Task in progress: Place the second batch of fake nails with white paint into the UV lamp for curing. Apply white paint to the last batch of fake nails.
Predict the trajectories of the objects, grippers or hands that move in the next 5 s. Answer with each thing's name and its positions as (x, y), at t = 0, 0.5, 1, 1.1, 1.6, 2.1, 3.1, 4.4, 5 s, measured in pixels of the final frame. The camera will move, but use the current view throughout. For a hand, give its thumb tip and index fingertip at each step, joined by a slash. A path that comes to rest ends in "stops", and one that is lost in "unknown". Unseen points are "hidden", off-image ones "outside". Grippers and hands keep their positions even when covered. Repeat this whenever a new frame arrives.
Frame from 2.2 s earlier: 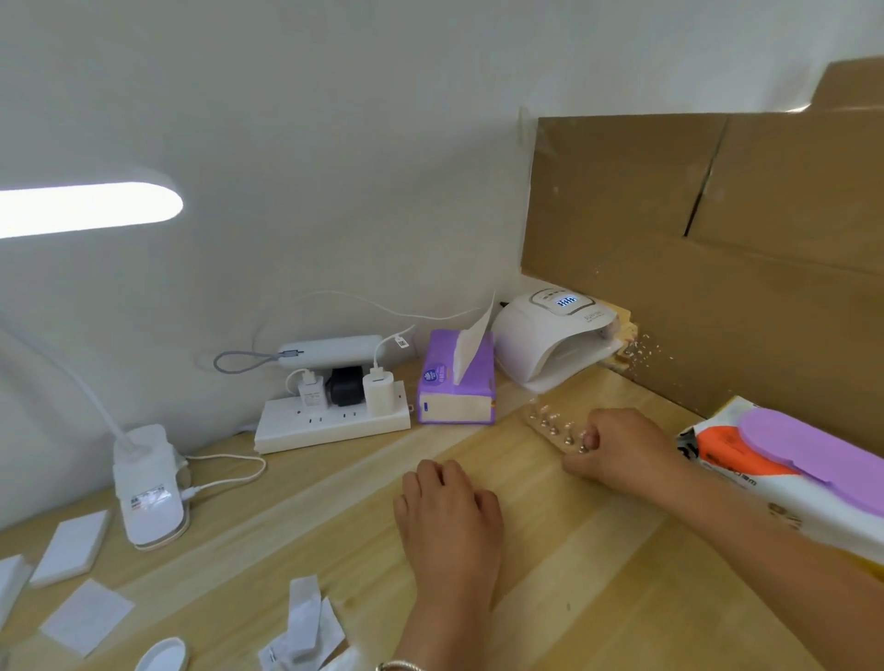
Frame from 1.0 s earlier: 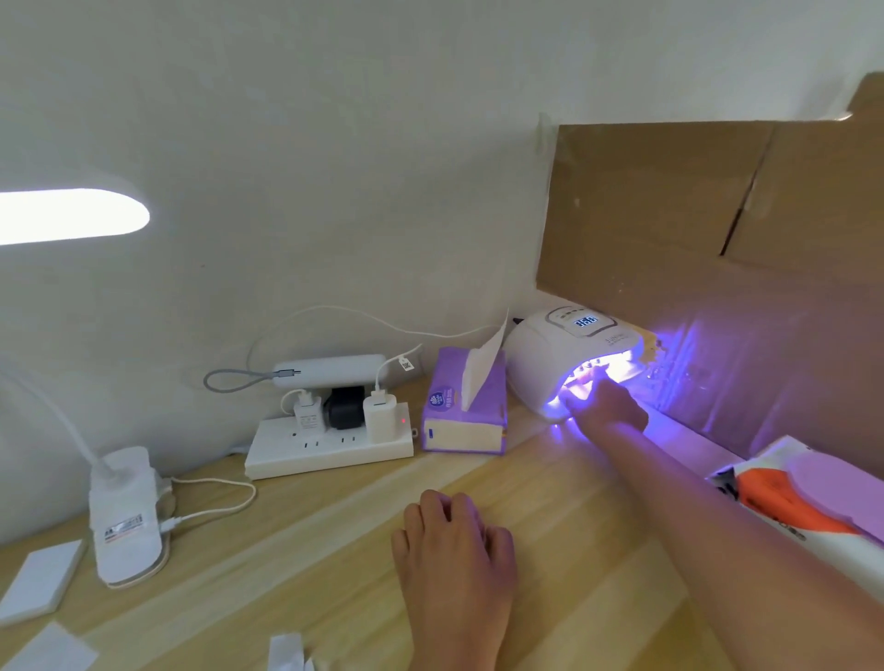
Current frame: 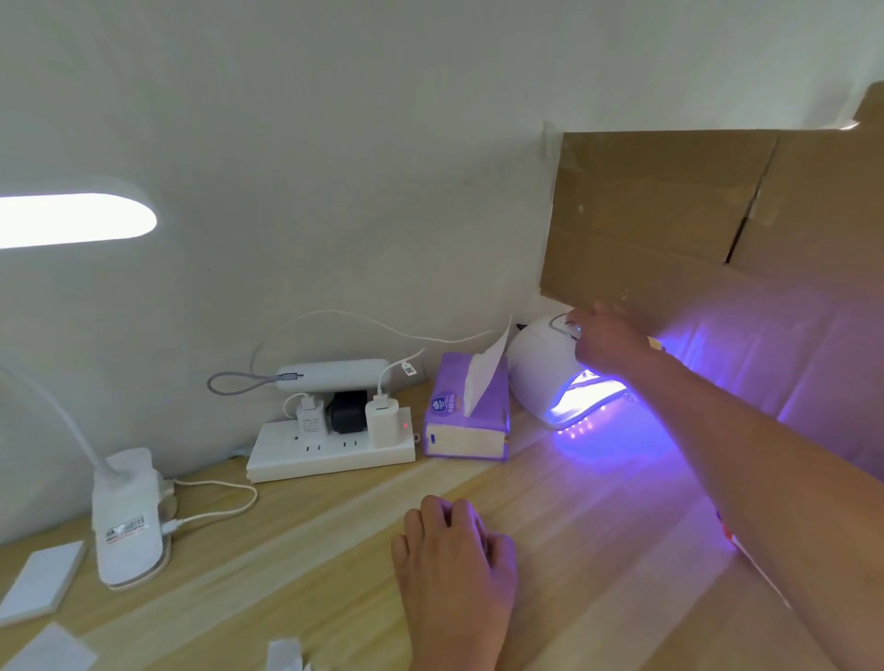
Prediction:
left hand: (507, 578)/(492, 564) (497, 539)/(487, 540) (500, 560)/(489, 556) (498, 554)/(488, 553) (496, 544)/(487, 549) (489, 531)/(478, 536) unknown
right hand: (590, 340)/(572, 315) (635, 393)/(632, 389) (610, 390)/(608, 369) (615, 391)/(612, 376) (594, 397)/(583, 374) (598, 411)/(595, 385) outside outside outside

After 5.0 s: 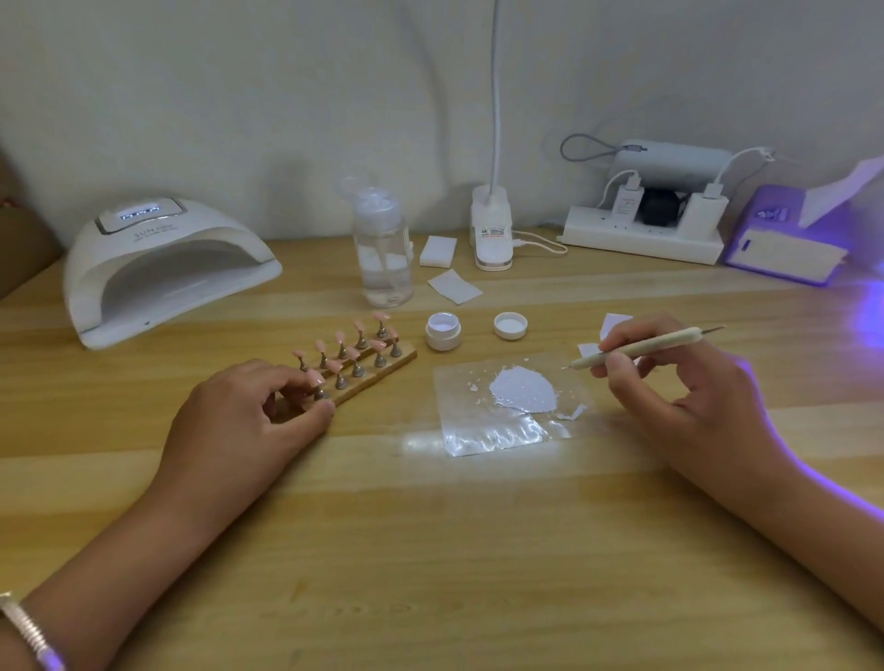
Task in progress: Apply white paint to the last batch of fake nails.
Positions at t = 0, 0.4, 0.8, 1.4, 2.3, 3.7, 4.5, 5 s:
wooden stand with pink fake nails: (362, 378) (539, 489) (552, 476) (551, 473) (596, 468) (548, 480) stops
white dotting tool: (639, 347) (642, 346) (611, 335) (599, 345) (611, 336) (650, 369) (646, 383) (647, 380)
pink fake nail on metal peg: (395, 343) (604, 472) (610, 452) (610, 452) (609, 450) (512, 424) (526, 427) (527, 428)
pink fake nail on metal peg: (378, 354) (577, 474) (583, 456) stops
left hand: (331, 410)/(322, 390) (472, 502)/(480, 489) (505, 493)/(506, 478) (513, 473)/(512, 462) (625, 461)/(592, 448) (515, 429)/(525, 436) (527, 433)/(537, 430) (527, 436)/(536, 431)
right hand: (604, 360)/(605, 361) (594, 355)/(589, 350) (566, 342)/(563, 349) (561, 353)/(562, 364) (571, 349)/(570, 355) (561, 333)/(555, 375) (537, 350)/(550, 407) (536, 355)/(550, 410)

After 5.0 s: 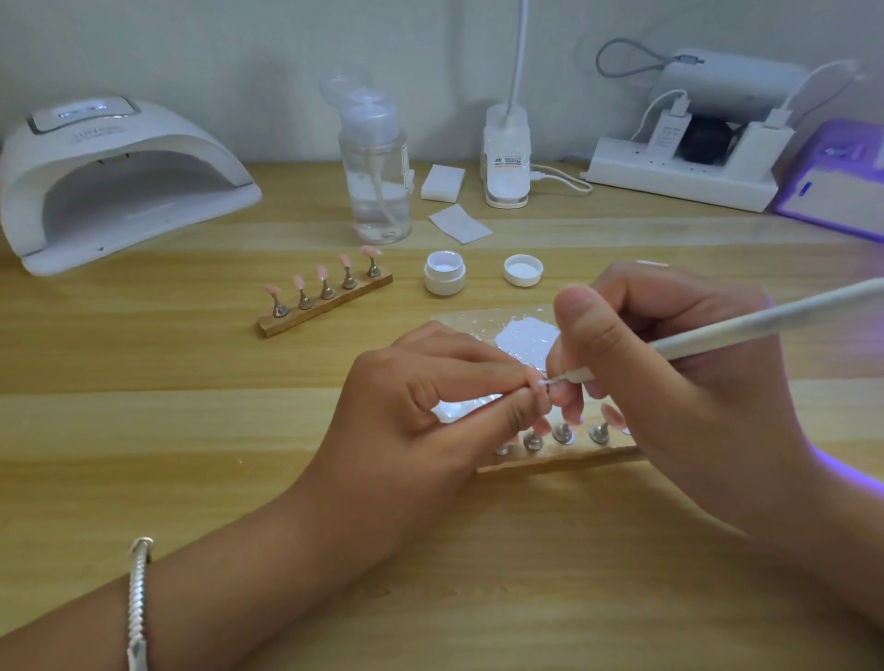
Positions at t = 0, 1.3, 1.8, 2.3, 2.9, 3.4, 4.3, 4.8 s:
white dotting tool: (718, 333) (646, 304) (756, 292) (725, 348) (722, 351) (721, 347) (650, 304) (733, 327)
right hand: (567, 295)/(576, 367) (587, 258)/(574, 323) (610, 243)/(608, 308) (571, 297)/(575, 376) (569, 301)/(574, 378) (562, 298)/(573, 376) (593, 260)/(569, 320) (593, 274)/(598, 349)

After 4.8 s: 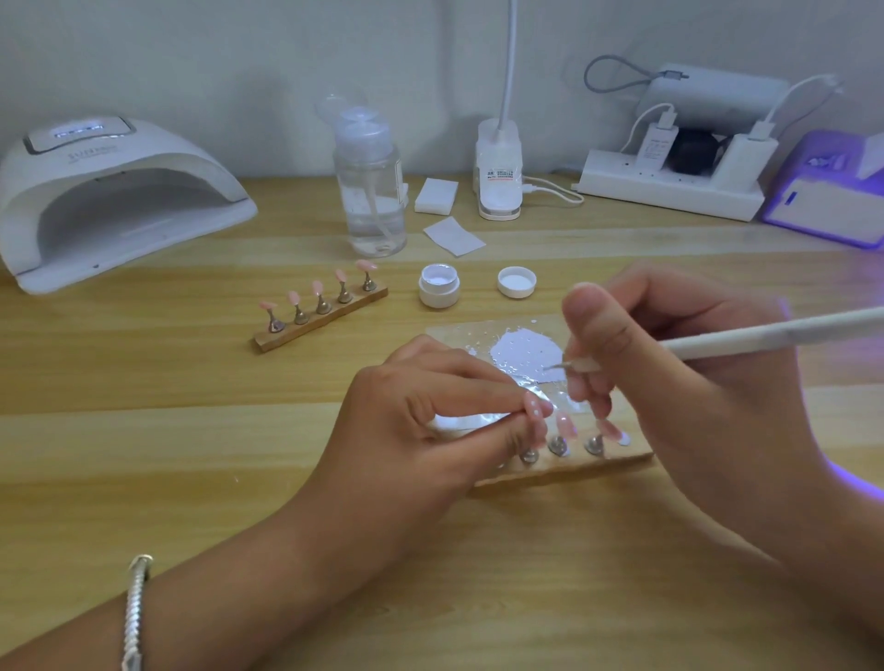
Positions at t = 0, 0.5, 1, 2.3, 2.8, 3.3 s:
white dotting tool: (718, 342) (711, 365) (702, 367) (723, 315) (616, 386) (618, 389)
pink fake nail on metal peg: (533, 411) (532, 409) (532, 410) (525, 388) (527, 391) (529, 397)
left hand: (546, 423)/(552, 422) (548, 420)/(554, 418) (545, 421)/(551, 419) (538, 406)/(551, 398) (538, 418)/(548, 400) (541, 417)/(549, 404)
right hand: (582, 291)/(589, 363) (552, 317)/(562, 384) (545, 322)/(555, 386) (653, 242)/(585, 305) (504, 394)/(504, 396) (580, 441)/(588, 464)

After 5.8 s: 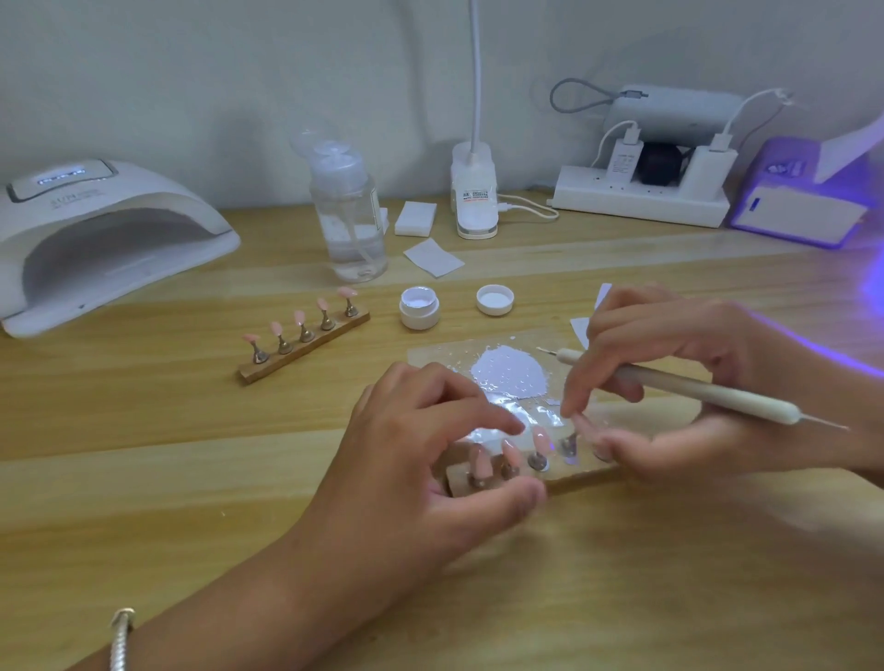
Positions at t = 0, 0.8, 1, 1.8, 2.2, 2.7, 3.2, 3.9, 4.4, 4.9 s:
white dotting tool: hidden (616, 348) (614, 353) (617, 354) (623, 346) (672, 344) (683, 382) (671, 375) (674, 375) (679, 364)
pink fake nail on metal peg: hidden (473, 394) (473, 391) (463, 383) (468, 387) (499, 408) (510, 415) (516, 419) stops

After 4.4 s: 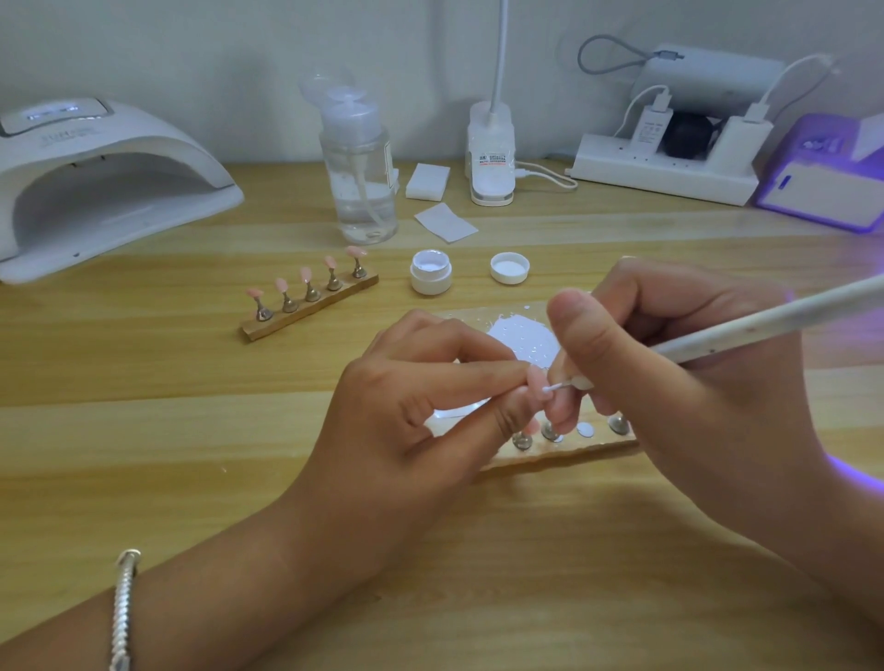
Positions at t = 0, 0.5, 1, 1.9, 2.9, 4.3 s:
white dotting tool: (725, 336) (730, 324) (691, 262) (632, 298) (733, 301) (728, 309)
left hand: (542, 388)/(558, 385) (535, 387)/(553, 393) (537, 378)/(549, 397) (540, 384)/(563, 398) (552, 392)/(563, 408) (549, 397)/(568, 414)
right hand: (557, 296)/(581, 373) (574, 275)/(612, 364) (617, 212)/(595, 292) (563, 270)/(560, 326) (576, 278)/(586, 353) (560, 287)/(575, 364)

